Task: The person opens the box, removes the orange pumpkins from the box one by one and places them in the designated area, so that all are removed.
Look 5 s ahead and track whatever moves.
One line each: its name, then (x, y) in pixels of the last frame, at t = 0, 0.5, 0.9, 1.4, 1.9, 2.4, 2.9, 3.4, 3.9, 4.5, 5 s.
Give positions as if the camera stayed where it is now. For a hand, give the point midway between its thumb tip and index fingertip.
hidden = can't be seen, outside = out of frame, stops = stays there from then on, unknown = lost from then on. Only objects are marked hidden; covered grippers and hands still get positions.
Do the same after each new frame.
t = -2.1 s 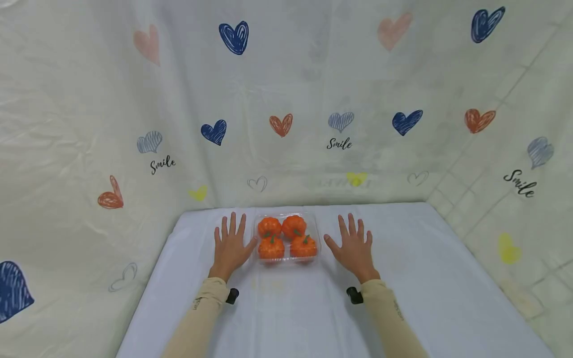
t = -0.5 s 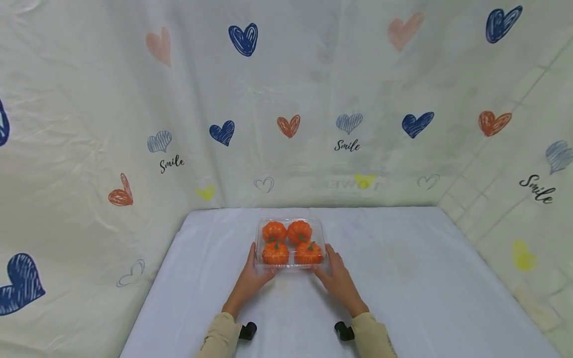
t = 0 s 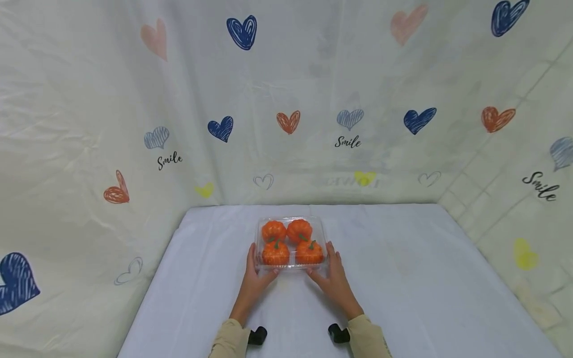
left hand: (273, 256) (272, 255) (265, 255) (264, 256) (262, 257) (269, 261) (275, 268) stops
right hand: (325, 258) (325, 257) (323, 258) (328, 255) (332, 259) (336, 255) (336, 212) (331, 196) (330, 211) (312, 206) (294, 234)

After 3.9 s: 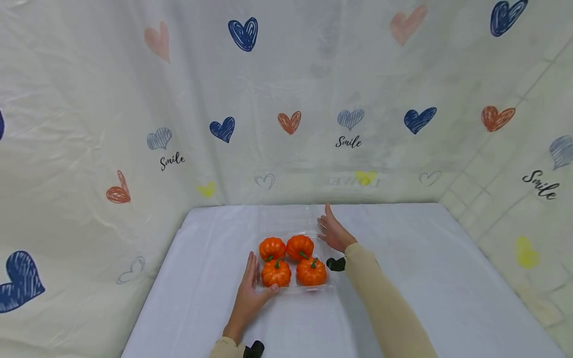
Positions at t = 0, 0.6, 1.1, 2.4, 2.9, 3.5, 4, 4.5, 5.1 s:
small orange pumpkin: (300, 248) (300, 248) (300, 248) (300, 247) (303, 238) (313, 233) (330, 229) (342, 234) (345, 247)
right hand: (331, 211) (314, 206) (296, 234) (305, 244) (308, 236) (321, 227) (344, 221) (359, 229) (362, 239)

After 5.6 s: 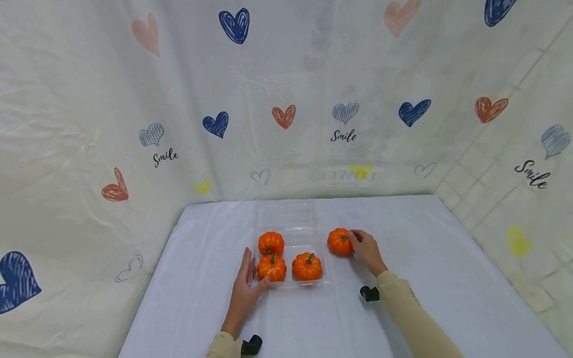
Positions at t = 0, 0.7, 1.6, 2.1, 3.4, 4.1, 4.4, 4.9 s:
small orange pumpkin: (306, 266) (306, 266) (306, 266) (306, 266) (300, 265) (302, 257) (309, 254) (330, 255)
right hand: (358, 234) (367, 223) (332, 232) (317, 245) (299, 262) (303, 255) (308, 254) (329, 255)

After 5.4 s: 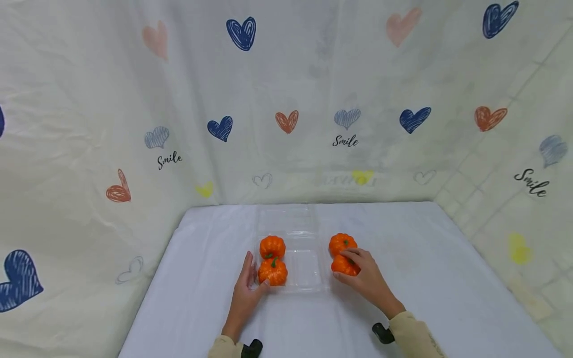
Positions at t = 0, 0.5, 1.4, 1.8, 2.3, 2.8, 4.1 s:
right hand: (346, 265) (347, 272) (347, 269) (345, 260) (333, 244) (316, 233) (282, 234)

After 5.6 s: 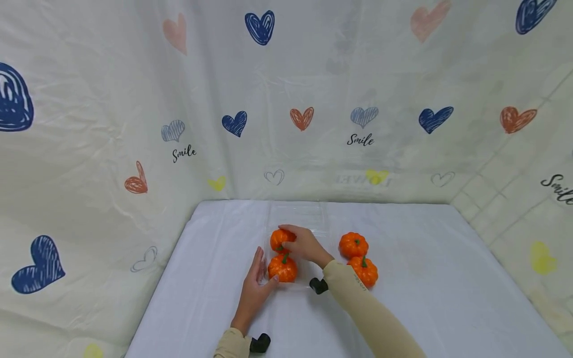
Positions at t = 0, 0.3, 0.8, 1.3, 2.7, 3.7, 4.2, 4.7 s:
small orange pumpkin: (283, 240) (286, 237) (293, 235) (306, 234) (349, 226) (379, 232) (384, 238) (384, 244)
right hand: (288, 236) (292, 231) (302, 229) (316, 227) (366, 221) (398, 227) (404, 236) (405, 242)

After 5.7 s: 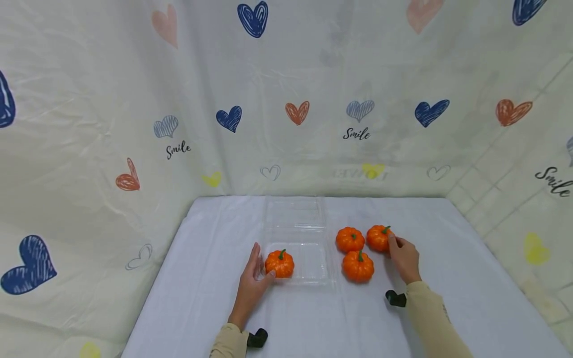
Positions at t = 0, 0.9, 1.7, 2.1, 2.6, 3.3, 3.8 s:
right hand: (402, 238) (401, 222) (365, 221) (340, 228) (309, 241) (287, 254) (288, 261)

